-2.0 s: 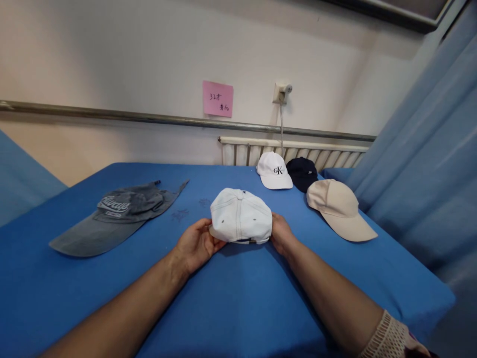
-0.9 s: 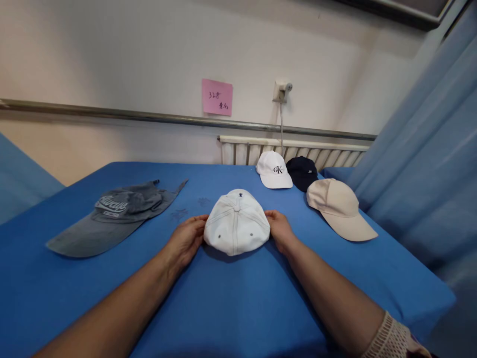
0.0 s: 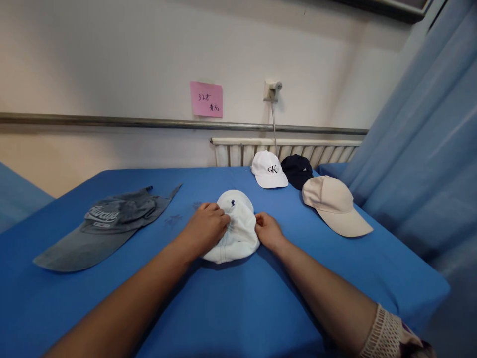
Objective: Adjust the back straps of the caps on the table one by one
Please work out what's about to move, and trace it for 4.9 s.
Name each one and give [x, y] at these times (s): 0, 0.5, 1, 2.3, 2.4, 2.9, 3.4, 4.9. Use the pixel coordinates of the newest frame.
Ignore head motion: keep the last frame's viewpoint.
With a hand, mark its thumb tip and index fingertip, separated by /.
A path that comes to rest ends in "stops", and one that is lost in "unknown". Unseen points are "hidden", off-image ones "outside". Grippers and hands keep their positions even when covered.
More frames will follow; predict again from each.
white cap with navy pony logo: [234, 229] [229, 227] [225, 229] [208, 244] [209, 248] [216, 247] [214, 243] [222, 248]
left hand: [229, 228]/[228, 232] [220, 219]/[222, 216] [211, 207]/[208, 201] [181, 216]/[187, 212] [179, 216]/[184, 207] [208, 238]/[213, 233] [202, 226]/[206, 219] [201, 226]/[202, 216]

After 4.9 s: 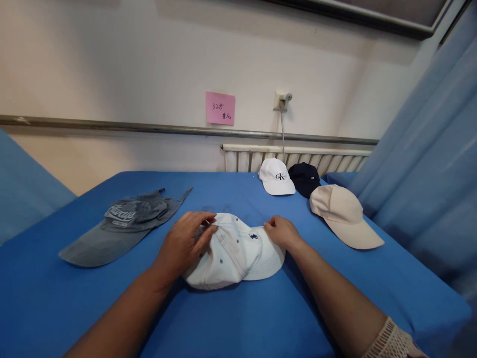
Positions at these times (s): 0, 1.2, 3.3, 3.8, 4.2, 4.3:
white cap with navy pony logo: [233, 251] [227, 238] hidden [302, 212] [302, 215] [303, 216]
left hand: [215, 228]/[216, 218] [189, 213]/[189, 202] [233, 234]/[231, 229] [234, 234]/[232, 229] [237, 242]/[237, 237] [238, 246]/[239, 241]

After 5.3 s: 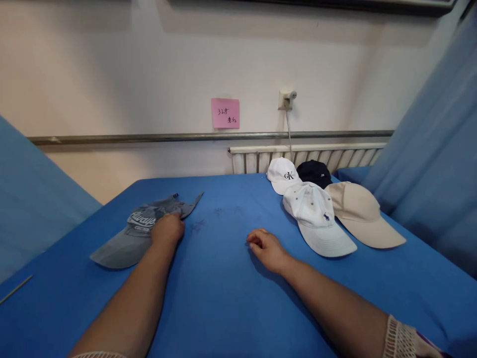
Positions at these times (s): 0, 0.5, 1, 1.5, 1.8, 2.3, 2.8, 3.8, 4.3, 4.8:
gray cap with white lettering: [142, 229] [213, 222] [229, 236] [234, 241] [235, 241] [247, 241] [244, 241] [240, 235] [238, 228] [234, 229]
left hand: [180, 221]/[181, 222] [224, 240]/[229, 245] [237, 262]/[227, 274] [235, 235]/[227, 225] [232, 231]/[231, 233] [236, 227]/[244, 221] [236, 227]/[242, 225] [272, 279]/[276, 275] [252, 244]/[253, 247] [249, 244]/[252, 246]
right hand: [253, 245]/[247, 242] [266, 224]/[261, 222] [257, 231]/[257, 214] [266, 238]/[265, 236] [266, 239]/[266, 241] [270, 221]/[272, 225] [261, 244]/[259, 243] [267, 254]/[264, 255] [259, 245]/[262, 242] [254, 248]/[256, 246]

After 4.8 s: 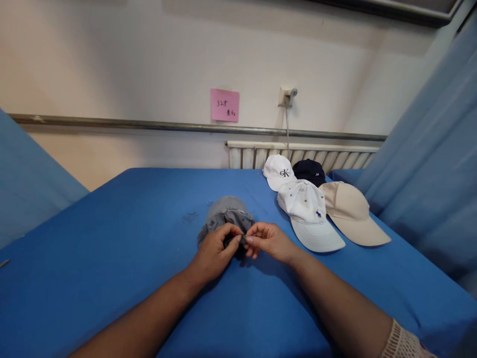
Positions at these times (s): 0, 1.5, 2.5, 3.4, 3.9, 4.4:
left hand: [241, 237]/[243, 240] [244, 248]/[249, 230] [241, 242]/[248, 233] [243, 246]/[242, 245] [238, 244]/[240, 240] [239, 243]/[242, 237]
right hand: [246, 241]/[248, 240] [248, 234]/[252, 237] [259, 222]/[260, 226] [250, 232]/[250, 237] [255, 230]/[254, 233] [257, 226]/[258, 232]

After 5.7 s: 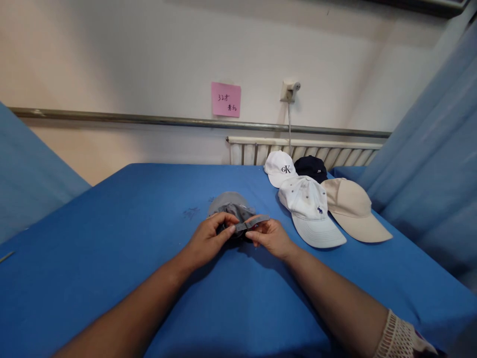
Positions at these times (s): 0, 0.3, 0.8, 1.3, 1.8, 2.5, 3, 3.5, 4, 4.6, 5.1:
left hand: [235, 227]/[239, 227] [239, 231]/[242, 228] [246, 241]/[250, 229] [240, 232]/[242, 231] [240, 235]/[243, 231] [237, 225]/[239, 232] [237, 220]/[234, 229] [239, 225]/[237, 228] [239, 227]/[234, 228] [239, 229]/[234, 231] [240, 232]/[234, 234]
right hand: [244, 236]/[246, 226] [242, 240]/[244, 232] [239, 243]/[241, 240] [242, 245]/[243, 235] [242, 241]/[243, 233] [244, 237]/[246, 232] [243, 240]/[244, 235] stops

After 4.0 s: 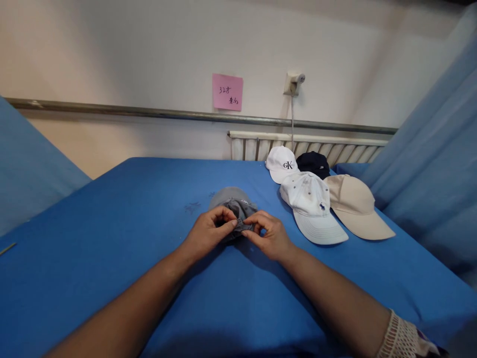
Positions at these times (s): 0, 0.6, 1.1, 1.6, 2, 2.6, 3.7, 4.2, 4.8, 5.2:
left hand: [240, 222]/[235, 223] [240, 224]/[235, 227] [241, 227]/[235, 229] [243, 230]/[237, 233] [242, 228]/[239, 232] [241, 225]/[240, 227] [242, 230]/[243, 225] [244, 233]/[243, 228] stops
right hand: [244, 232]/[244, 226] [245, 234]/[244, 227] [244, 235]/[243, 228] [244, 238]/[241, 229] [244, 235]/[241, 227] [247, 231]/[245, 222] [244, 230]/[249, 227] [247, 226]/[251, 229] [251, 219]/[255, 224] [245, 227]/[248, 227]

